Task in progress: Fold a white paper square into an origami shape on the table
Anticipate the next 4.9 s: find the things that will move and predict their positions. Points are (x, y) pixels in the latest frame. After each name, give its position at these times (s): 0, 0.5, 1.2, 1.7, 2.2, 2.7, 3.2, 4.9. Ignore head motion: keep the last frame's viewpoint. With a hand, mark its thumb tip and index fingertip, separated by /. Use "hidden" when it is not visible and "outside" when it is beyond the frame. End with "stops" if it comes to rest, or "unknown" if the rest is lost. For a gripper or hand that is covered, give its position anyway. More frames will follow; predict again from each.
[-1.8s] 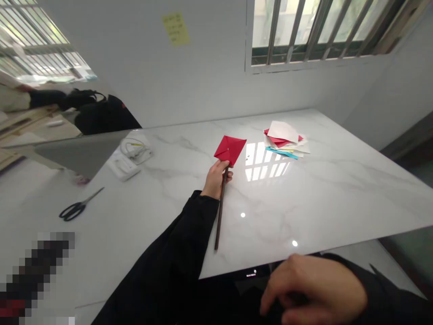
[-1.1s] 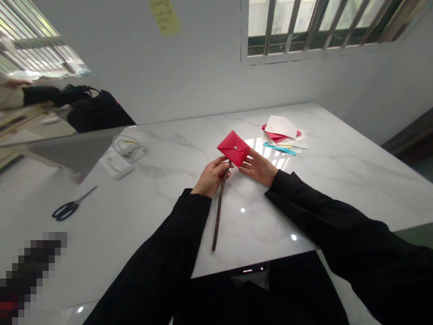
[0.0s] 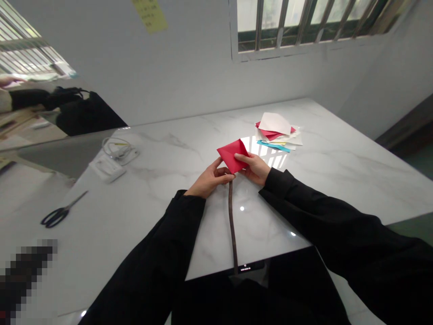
brown stick: (231, 223) (225, 222) (233, 228) (229, 233) (230, 229) (202, 218) (210, 224) hidden
left hand: (236, 178)/(234, 157) (230, 174)/(234, 158) (230, 168)/(230, 158) (228, 165)/(229, 160) (226, 168)/(226, 159) (219, 165)/(221, 158) (219, 154)/(220, 159) unknown

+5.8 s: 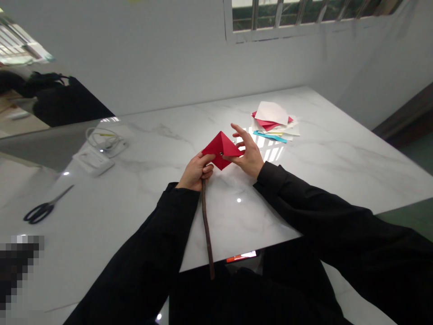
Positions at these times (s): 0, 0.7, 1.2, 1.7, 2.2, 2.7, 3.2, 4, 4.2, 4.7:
brown stick: (206, 221) (206, 221) (203, 221) (201, 224) (202, 223) (203, 218) (202, 222) (205, 223) (203, 220) (192, 218)
small metal pin: (221, 154) (222, 154) (223, 154) (224, 156) (228, 140) (233, 144) hidden hidden hidden hidden
left hand: (219, 157)/(213, 154) (219, 156)/(215, 152) (219, 155)/(213, 155) (220, 155)/(219, 155) (218, 153)/(215, 155) (210, 150)/(203, 155) (210, 150)/(204, 157) (225, 157)/(211, 142) (217, 150)/(213, 145) (211, 146)/(211, 142)
right hand: (223, 155)/(232, 124) (224, 156)/(214, 144) (225, 156)/(223, 153) (226, 157)/(226, 156) (228, 140)/(229, 141) (234, 146)/(236, 149) (233, 155)/(232, 157) (230, 150)/(237, 128) (233, 149)/(238, 124) (233, 153)/(223, 135)

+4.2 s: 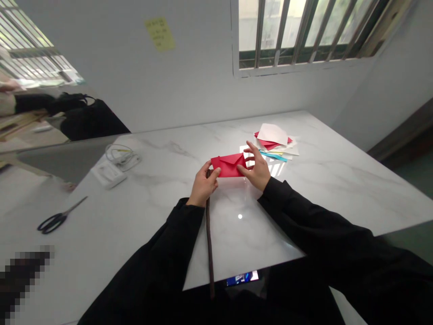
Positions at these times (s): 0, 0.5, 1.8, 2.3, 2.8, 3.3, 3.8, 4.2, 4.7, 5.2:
brown stick: (208, 235) (199, 232) (208, 233) (211, 230) (212, 227) (215, 221) (214, 221) (215, 223) (217, 218) (221, 218)
left hand: (225, 167)/(220, 162) (220, 164)/(219, 160) (220, 170)/(215, 164) (220, 166)/(215, 168) (213, 161)/(210, 164) (208, 158)/(205, 163) (208, 163)/(204, 160) (212, 169)/(208, 163) (208, 161)/(206, 165) (204, 157)/(206, 165)
right hand: (239, 166)/(244, 143) (239, 170)/(231, 153) (239, 158)/(238, 158) (239, 160)/(240, 158) (234, 165)/(237, 156) (230, 183)/(230, 176) (236, 157)/(239, 172) (236, 162)/(238, 173) (237, 162)/(231, 168) (237, 162)/(237, 172)

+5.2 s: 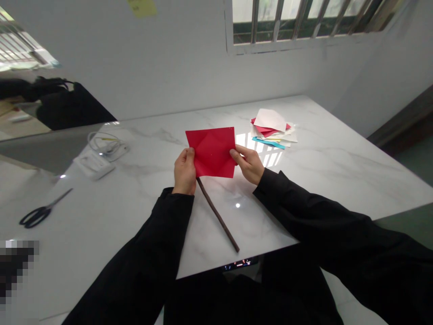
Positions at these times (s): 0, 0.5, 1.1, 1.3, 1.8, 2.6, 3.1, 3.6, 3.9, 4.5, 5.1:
red paper square: (212, 152) (215, 153) (213, 151) (212, 152) (217, 157) (213, 154) (213, 153) (217, 152) (216, 164) (219, 161) (238, 151)
brown stick: (214, 209) (209, 215) (209, 212) (210, 212) (205, 217) (206, 214) (207, 216) (206, 218) (205, 220) (201, 224) (205, 219)
left hand: (194, 145)/(197, 154) (198, 147)/(197, 151) (193, 144)/(195, 150) (191, 143)/(193, 151) (199, 145)/(198, 153) (193, 145)/(194, 153) (192, 145)/(194, 150) (195, 145)/(197, 152) (198, 147)/(200, 154) (194, 149)/(196, 153) (201, 162)/(198, 156)
right hand: (230, 149)/(231, 161) (231, 145)/(239, 159) (231, 145)/(229, 152) (228, 148)/(230, 154) (229, 150)/(230, 144) (225, 159)/(224, 153) (227, 155)/(231, 151) (236, 143)/(236, 144) (228, 149)/(224, 151) (228, 157)/(227, 156) (246, 145)/(244, 142)

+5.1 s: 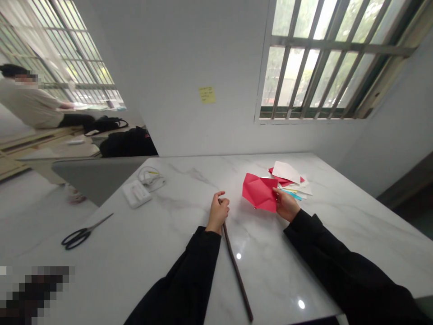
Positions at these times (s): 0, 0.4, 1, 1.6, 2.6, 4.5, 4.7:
red paper square: (260, 193) (214, 168) (185, 210) stops
brown stick: (234, 262) (225, 271) (221, 269) (235, 258) (243, 258) stops
white paper square: (286, 171) (286, 171) (286, 171) (288, 171) (273, 191) (255, 199) (255, 200)
left hand: (230, 201)/(227, 194) (239, 208)/(239, 204) (235, 209)/(241, 202) (235, 198)/(239, 193) (246, 190)/(245, 188) (247, 194)/(239, 188) (248, 194)/(240, 189)
right hand: (269, 189)/(268, 187) (207, 188)/(197, 176) (230, 194)/(224, 182) (294, 184)/(298, 175) (287, 175)/(286, 176) (273, 182)/(265, 187) (267, 189)/(265, 188)

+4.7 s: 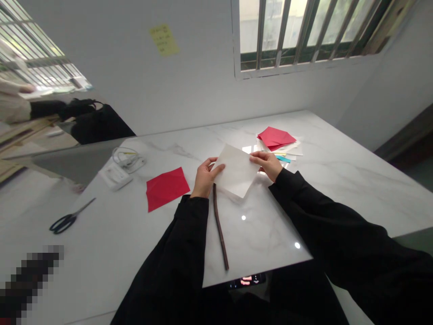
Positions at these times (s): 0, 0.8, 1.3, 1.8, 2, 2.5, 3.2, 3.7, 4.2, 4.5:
white paper square: (237, 171) (245, 142) (236, 150) (231, 155) (229, 159) (230, 164) (230, 166) (229, 170) stops
left hand: (227, 165)/(220, 160) (232, 168)/(228, 151) (232, 166)/(232, 156) (224, 159)/(228, 156) (229, 162)/(225, 152) (230, 168)/(226, 156) (222, 163)/(222, 159) (221, 158)/(220, 159) (223, 160)/(224, 158) (219, 154)/(228, 155)
right hand: (249, 157)/(249, 157) (257, 154)/(262, 153) (249, 162)/(254, 158) (243, 169)/(245, 164) (240, 173)/(240, 168) (244, 160)/(248, 162) (252, 153)/(246, 144) (242, 171)/(236, 166) (239, 173)/(241, 175) (241, 170)/(242, 171)

